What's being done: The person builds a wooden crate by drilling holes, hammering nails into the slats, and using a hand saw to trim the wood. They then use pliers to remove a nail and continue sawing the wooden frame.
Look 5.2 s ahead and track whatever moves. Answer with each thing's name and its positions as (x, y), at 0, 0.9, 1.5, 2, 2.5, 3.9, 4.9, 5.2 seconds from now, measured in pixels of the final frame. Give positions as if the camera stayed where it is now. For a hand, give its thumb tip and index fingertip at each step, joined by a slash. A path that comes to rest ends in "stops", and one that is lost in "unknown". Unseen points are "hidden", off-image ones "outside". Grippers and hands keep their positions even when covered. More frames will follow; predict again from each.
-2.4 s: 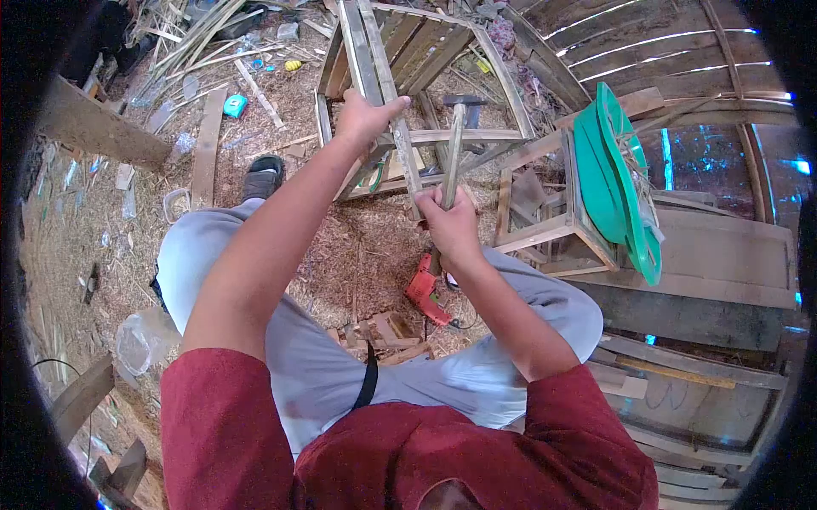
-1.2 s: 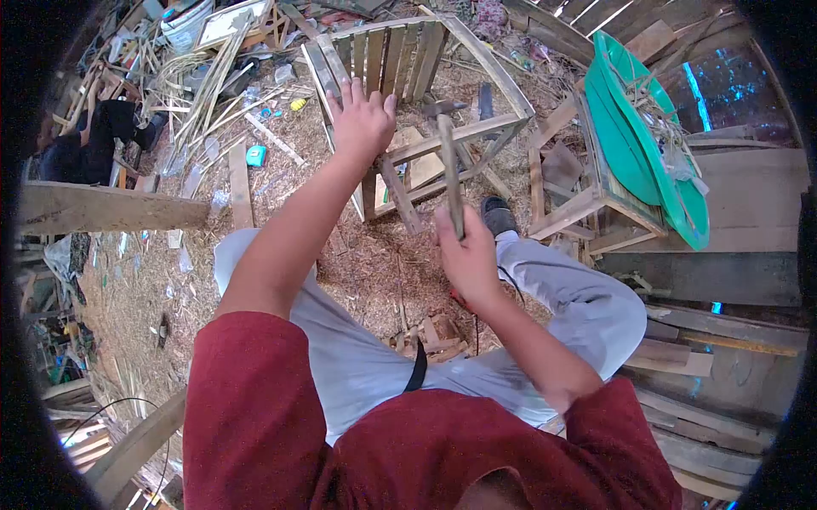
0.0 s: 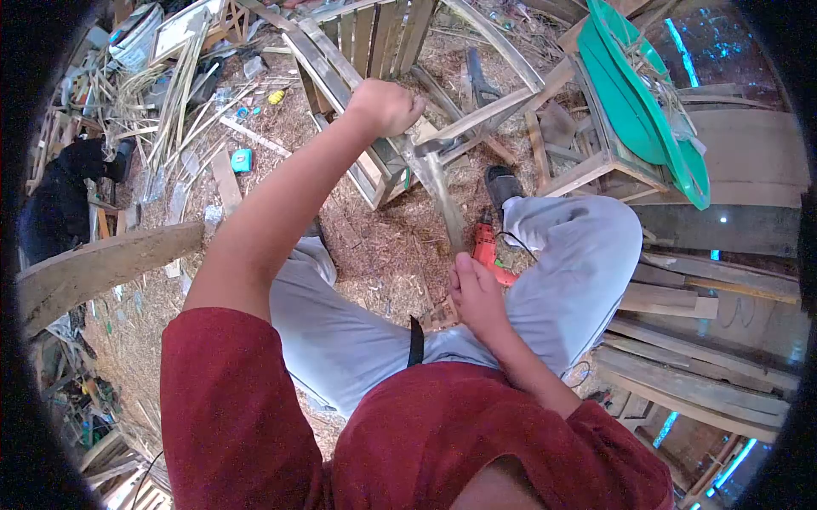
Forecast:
wooden-handled claw hammer: (446, 204) (444, 204) (444, 204) (449, 210) (453, 207) (444, 203) (458, 190) (441, 204)
left hand: (424, 102)/(393, 117) (423, 111)/(393, 117) (427, 115)/(392, 118) (428, 118)/(391, 118) (428, 117)/(388, 119) (419, 113)/(392, 116) stops
right hand: (460, 260)/(455, 284) (463, 253)/(461, 277) (461, 253)/(459, 278) (454, 266)/(452, 287) (452, 265)/(443, 283) (475, 239)/(475, 276) (475, 250)/(472, 281) (455, 261)/(453, 286)

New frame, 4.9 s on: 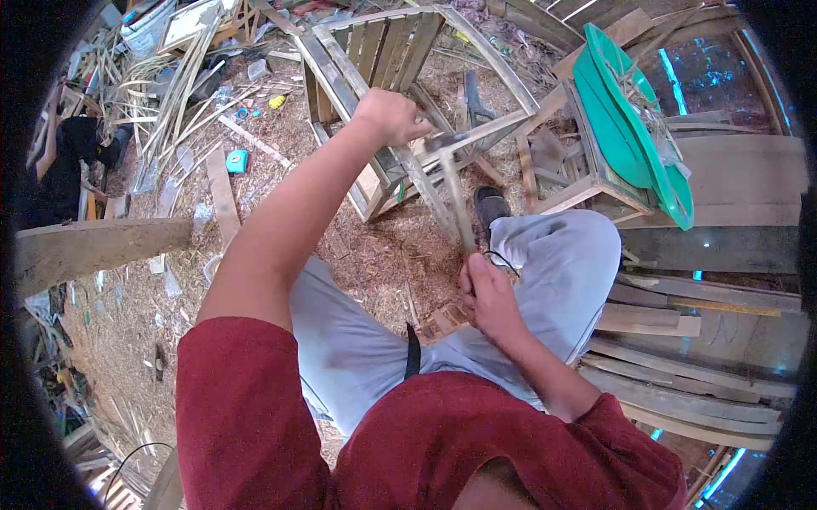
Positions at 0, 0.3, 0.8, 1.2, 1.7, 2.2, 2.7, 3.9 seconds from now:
wooden-handled claw hammer: (457, 200) (438, 214) (444, 222) (437, 215) (440, 215) (448, 218) (439, 218) (437, 219)
right hand: (470, 259)/(466, 289) (450, 269)/(446, 295) (449, 264)/(442, 290) (447, 269)/(441, 293) (451, 262)/(447, 288) (453, 269)/(443, 294) (446, 275)/(440, 287) (448, 270)/(449, 285)

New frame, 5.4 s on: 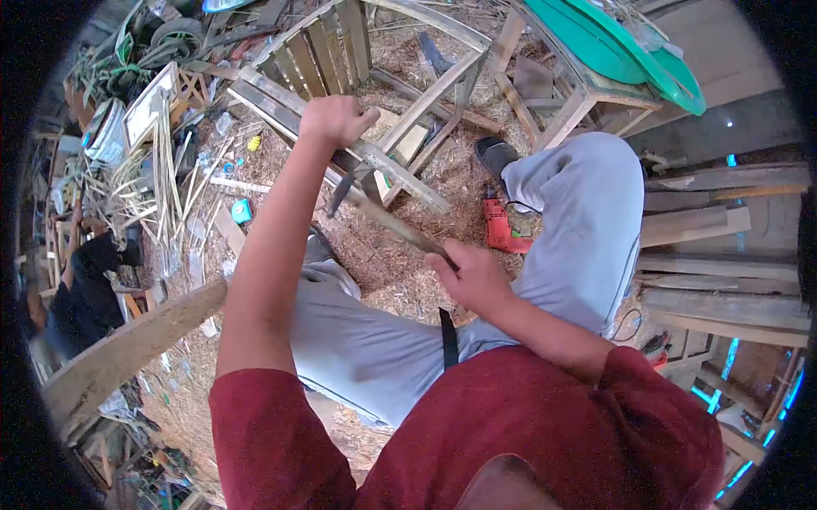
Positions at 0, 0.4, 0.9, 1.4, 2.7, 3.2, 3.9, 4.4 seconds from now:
wooden-handled claw hammer: (392, 223) (395, 221) (394, 227) (398, 225) (445, 196) (437, 196) stops
slatted wooden crate frame: (366, 93) (371, 94) (370, 94) (371, 92) (362, 98) (349, 98) stops
right hand: (431, 259)/(447, 261) (431, 256)/(450, 255) (432, 260)/(452, 259) (436, 258)/(454, 259) (475, 227)/(477, 269) (463, 223)/(467, 265) stops

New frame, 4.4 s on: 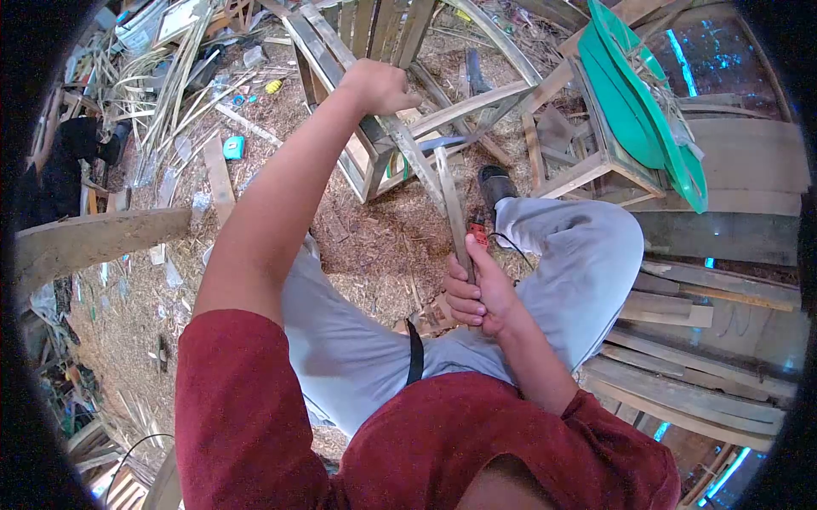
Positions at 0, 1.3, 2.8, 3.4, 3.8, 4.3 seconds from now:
wooden-handled claw hammer: (452, 201) (450, 188) (430, 155) (430, 160) (418, 161) (437, 162)
right hand: (473, 234)/(466, 276) (470, 238)/(463, 275) (475, 215)/(479, 243) (476, 213)/(486, 243) (473, 213)/(488, 242) (481, 203)/(493, 233)

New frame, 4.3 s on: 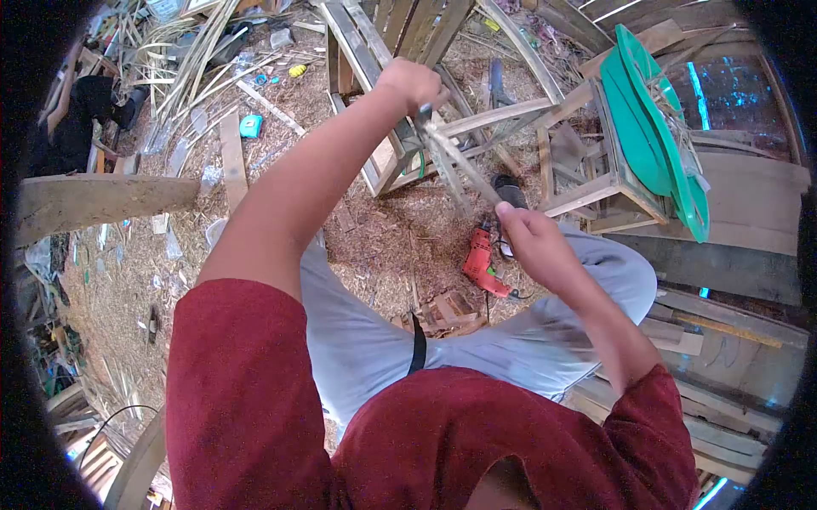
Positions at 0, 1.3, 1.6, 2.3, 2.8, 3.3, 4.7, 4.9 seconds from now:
wooden-handled claw hammer: (462, 163) (461, 155) (473, 145) (463, 152) (479, 149) (481, 158) (475, 151) (478, 141)
right hand: (500, 207)/(507, 238) (512, 187)/(524, 219) (521, 191)/(531, 184) (530, 212)/(514, 175) (542, 213)/(527, 175) (537, 221)/(526, 183) (512, 198)/(517, 212) (516, 194)/(521, 211)

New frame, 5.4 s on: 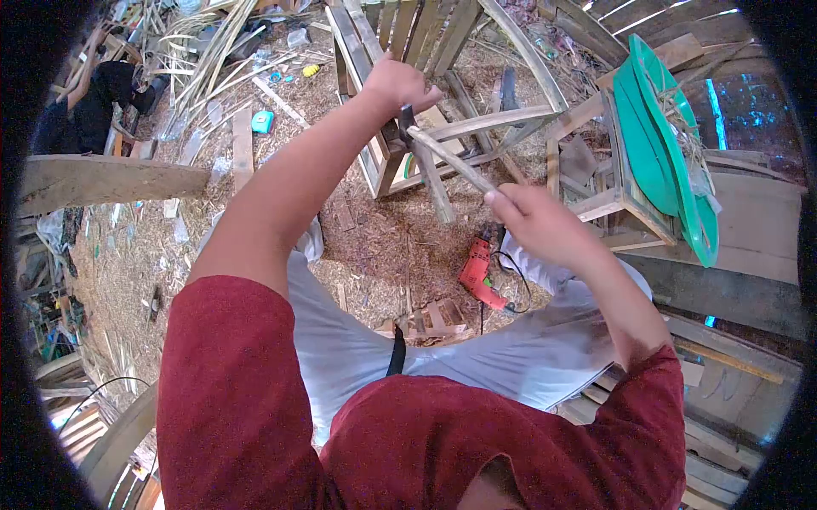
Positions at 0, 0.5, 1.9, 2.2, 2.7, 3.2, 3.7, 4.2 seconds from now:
wooden-handled claw hammer: (449, 158) (450, 131) (452, 156) (453, 158) (459, 153) (458, 151) (458, 159) (459, 168)

